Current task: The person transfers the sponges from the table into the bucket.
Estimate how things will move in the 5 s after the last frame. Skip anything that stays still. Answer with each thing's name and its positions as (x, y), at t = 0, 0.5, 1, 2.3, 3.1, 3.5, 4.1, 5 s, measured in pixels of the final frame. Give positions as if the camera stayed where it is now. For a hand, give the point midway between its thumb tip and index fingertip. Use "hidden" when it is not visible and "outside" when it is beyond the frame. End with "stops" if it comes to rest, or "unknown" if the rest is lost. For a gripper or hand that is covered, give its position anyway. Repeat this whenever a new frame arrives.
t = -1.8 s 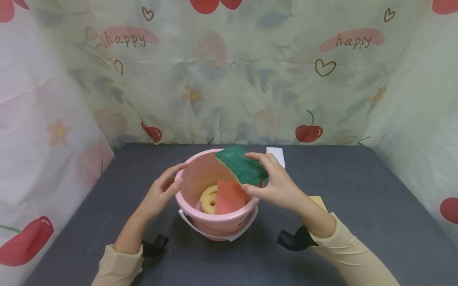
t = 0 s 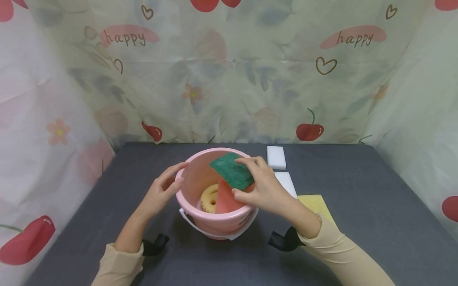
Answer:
green scouring sponge: (232, 171) (231, 190) stops
right hand: (234, 174) (233, 175) (237, 174) (286, 172) (302, 195) (304, 200) (304, 204) (308, 198)

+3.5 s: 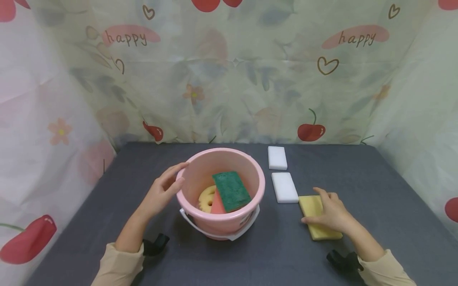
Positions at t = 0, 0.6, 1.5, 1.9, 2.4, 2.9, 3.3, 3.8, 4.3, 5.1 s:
yellow rectangular sponge: (318, 217) (319, 217) (319, 211) (318, 207) (316, 201) (314, 195) (312, 191) (306, 185) (301, 181) (288, 173)
right hand: (305, 201) (305, 204) (309, 199) (310, 196) (308, 191) (308, 185) (307, 182) (302, 177) (297, 173) (284, 166)

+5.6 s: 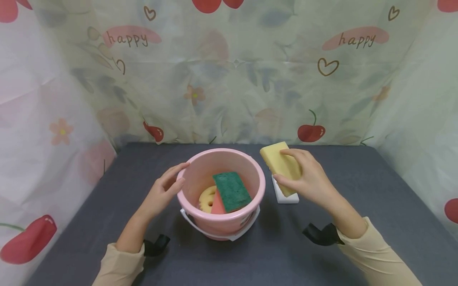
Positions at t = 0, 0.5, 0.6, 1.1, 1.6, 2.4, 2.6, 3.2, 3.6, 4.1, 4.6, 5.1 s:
yellow rectangular sponge: (282, 168) (274, 166) (272, 166) (263, 165) (254, 165) (239, 167) (235, 168) (228, 173) (228, 176) (228, 184) stops
right hand: (277, 163) (269, 161) (267, 161) (260, 161) (251, 161) (236, 163) (233, 163) (225, 168) (224, 170) (223, 172) (236, 164) (266, 153)

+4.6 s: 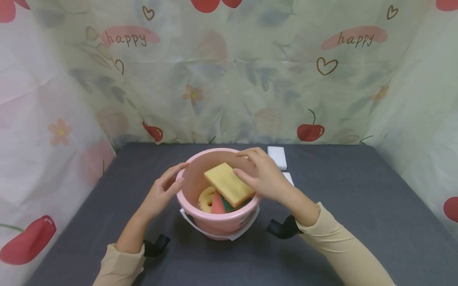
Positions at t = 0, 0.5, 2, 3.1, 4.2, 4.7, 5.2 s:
white sponge: (288, 180) (288, 180) (283, 185) (284, 177) (287, 162) (285, 156) (282, 154)
right hand: (235, 164) (265, 152) (279, 184) (282, 176) (286, 164) (284, 159) (280, 156)

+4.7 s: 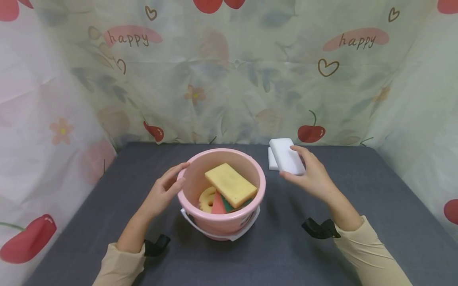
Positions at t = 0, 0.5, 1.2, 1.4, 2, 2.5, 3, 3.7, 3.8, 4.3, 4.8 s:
white sponge: (287, 156) (284, 154) (277, 151) (274, 151) (258, 156) (243, 161) (232, 168) (220, 176) (219, 176) (213, 181) (210, 182)
right hand: (285, 159) (281, 157) (276, 156) (274, 157) (260, 163) (248, 168) (237, 174) (225, 182) (224, 182) (218, 186) (215, 187)

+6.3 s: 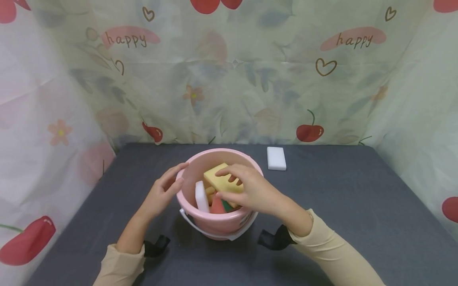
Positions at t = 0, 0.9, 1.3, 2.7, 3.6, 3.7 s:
right hand: (218, 185) (266, 147) (274, 153) (273, 161) (279, 160) (280, 160)

